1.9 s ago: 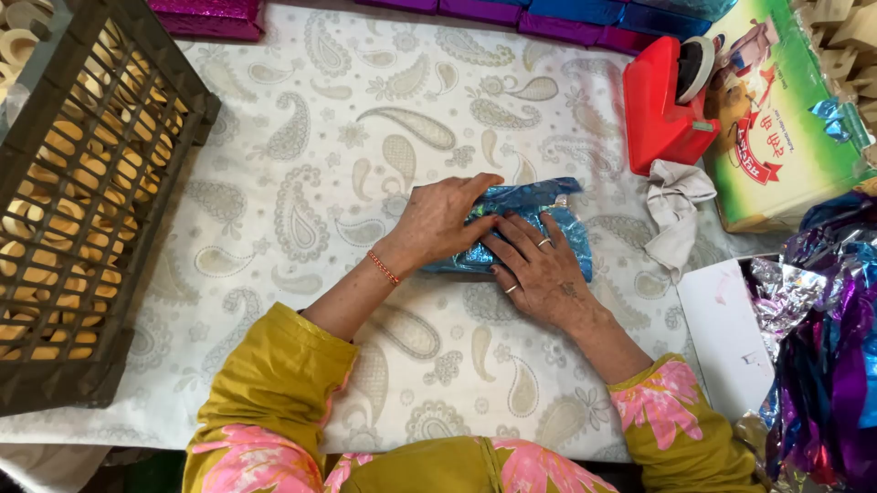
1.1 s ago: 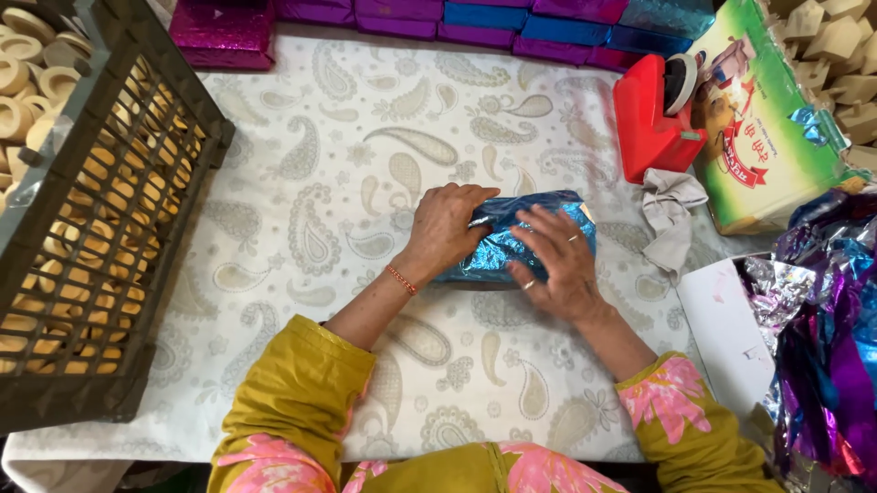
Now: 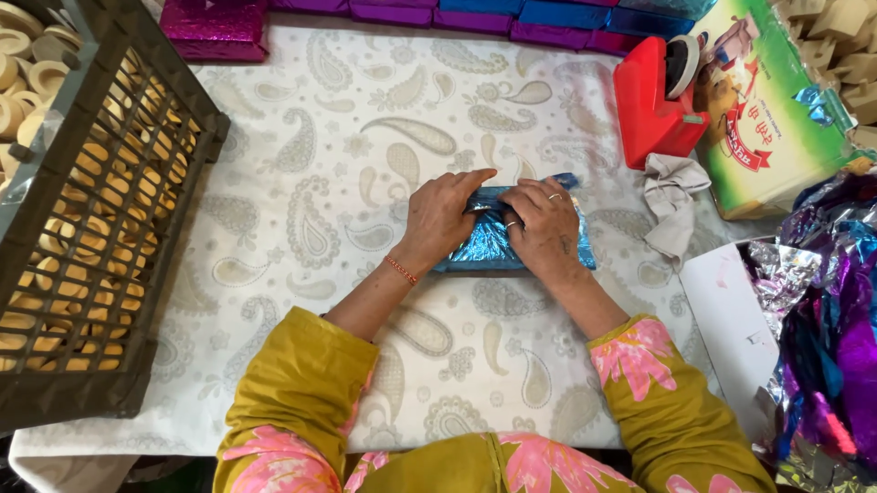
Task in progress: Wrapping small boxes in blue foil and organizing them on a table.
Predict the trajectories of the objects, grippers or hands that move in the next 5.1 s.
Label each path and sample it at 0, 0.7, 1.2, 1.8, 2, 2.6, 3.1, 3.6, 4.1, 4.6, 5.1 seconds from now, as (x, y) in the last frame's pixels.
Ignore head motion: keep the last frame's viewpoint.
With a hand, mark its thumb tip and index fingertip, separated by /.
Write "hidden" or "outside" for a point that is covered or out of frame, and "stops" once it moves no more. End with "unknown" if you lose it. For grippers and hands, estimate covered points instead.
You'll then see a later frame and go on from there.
left hand: (468, 207)/(493, 170) (503, 249)/(500, 233) (477, 227)/(474, 202) (471, 220)/(486, 163) (467, 226)/(488, 204) (464, 232)/(475, 221) (463, 228)/(472, 224) (462, 228)/(473, 224) (469, 227)/(473, 227) (491, 237)/(481, 217) (492, 255)/(478, 215)
right hand: (507, 211)/(503, 198) (508, 206)/(504, 198) (509, 208)/(503, 197) (512, 217)/(501, 204) (513, 217)/(503, 204) (563, 187)/(548, 173) (540, 207)/(533, 195) (554, 213)/(551, 210) (496, 261)/(508, 218) stops

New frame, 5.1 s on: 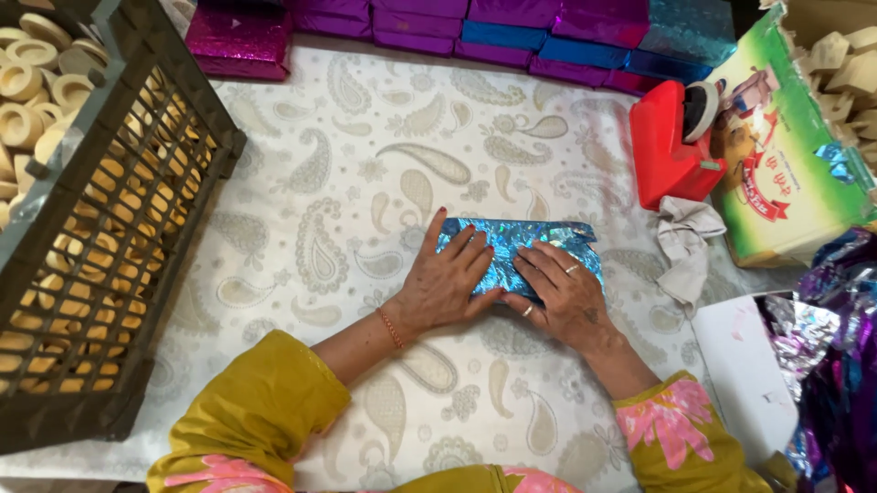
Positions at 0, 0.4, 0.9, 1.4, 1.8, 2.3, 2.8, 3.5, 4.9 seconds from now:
left hand: (500, 291)/(487, 250) (490, 300)/(488, 247) (493, 296)/(490, 250) (489, 295)/(487, 251) (490, 291)/(485, 248) (501, 293)/(505, 234) (503, 297)/(511, 258) (500, 299)/(508, 261) (501, 303)/(507, 266)
right hand: (504, 299)/(516, 260) (504, 293)/(519, 252) (509, 289)/(524, 255) (549, 256)/(563, 230) (516, 272)/(527, 249) (518, 275)/(524, 253) (524, 273)/(530, 253) (675, 161)/(675, 159) (716, 149)/(717, 152)

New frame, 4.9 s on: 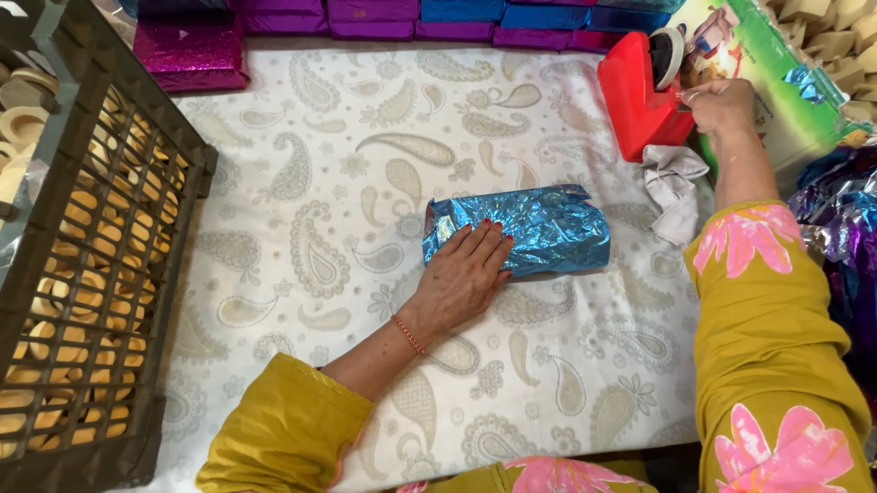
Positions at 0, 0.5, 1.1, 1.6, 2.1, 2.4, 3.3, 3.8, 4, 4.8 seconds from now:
right hand: (682, 94)/(684, 98) (689, 87)/(690, 84) (698, 108)/(702, 101) (690, 123)/(696, 118) (711, 93)/(693, 121) (685, 116)/(679, 122) (679, 125)/(674, 132) (561, 195)/(556, 200) (536, 216)/(539, 224) (529, 226)/(552, 233)

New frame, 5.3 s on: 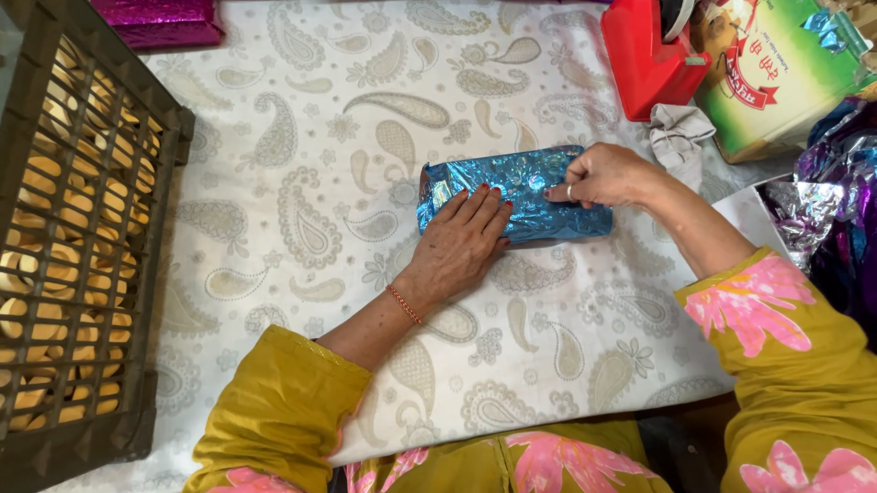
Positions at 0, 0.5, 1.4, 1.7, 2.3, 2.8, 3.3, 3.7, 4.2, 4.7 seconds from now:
small box wrapped in blue foil: (513, 196) (511, 198) (535, 174) (536, 173) (538, 172) (538, 173) (541, 175) (540, 180) stops
left hand: (506, 243)/(506, 203) (505, 245)/(507, 204) (493, 229)/(506, 188) (504, 227)/(503, 172) (499, 229)/(493, 184) (496, 230)/(493, 193) stops
right hand: (549, 200)/(586, 205) (524, 216)/(524, 188) (534, 224)/(532, 176) (534, 222)/(533, 174) (535, 223)/(534, 175) (535, 224)/(534, 173) (537, 223)/(548, 167) (709, 45)/(712, 41) (711, 58)/(712, 59) (714, 51)/(714, 56)

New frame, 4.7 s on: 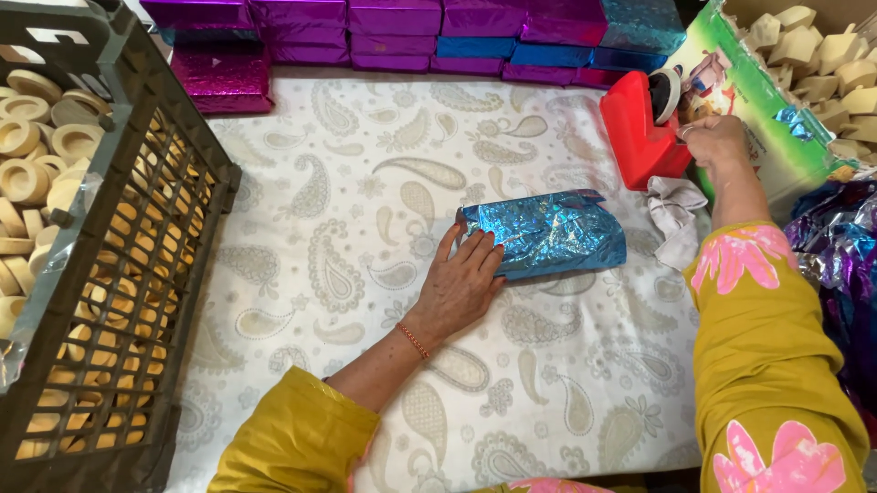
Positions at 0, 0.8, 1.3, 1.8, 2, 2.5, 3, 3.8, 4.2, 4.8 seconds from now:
right hand: (681, 132)/(682, 135) (682, 128)/(685, 127) (685, 141)/(688, 132) (682, 148)/(690, 142) (680, 150)/(693, 145) (712, 137)/(689, 159) (680, 153)/(678, 159) (679, 152)/(678, 158) (679, 152)/(678, 157) (636, 156)/(633, 158)

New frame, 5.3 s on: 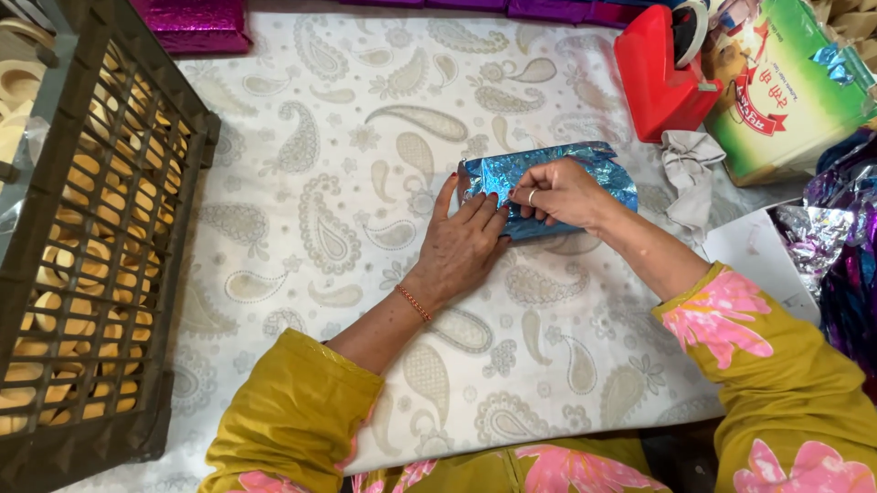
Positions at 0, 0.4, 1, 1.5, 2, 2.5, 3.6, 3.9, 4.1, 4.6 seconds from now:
small box wrapped in blue foil: (545, 190) (547, 190) (547, 189) (557, 186) (565, 186) (559, 192) (545, 176) (572, 159) (594, 161) (595, 191)
left hand: (505, 242)/(501, 212) (509, 242)/(503, 212) (509, 240)/(506, 208) (516, 237)/(507, 217) (509, 216)/(507, 174) (518, 125)/(514, 119) (533, 191)/(489, 144) (546, 200)/(518, 123) (548, 212)/(551, 139) (553, 209)/(559, 169)
right hand: (513, 195)/(516, 204) (510, 198)/(518, 206) (517, 208)/(553, 211) (580, 220)/(587, 237) (551, 242)/(556, 258) (552, 241)/(559, 257) (586, 202)/(582, 199) (602, 198)/(610, 163) (601, 204)/(618, 162) (597, 213)/(614, 181)

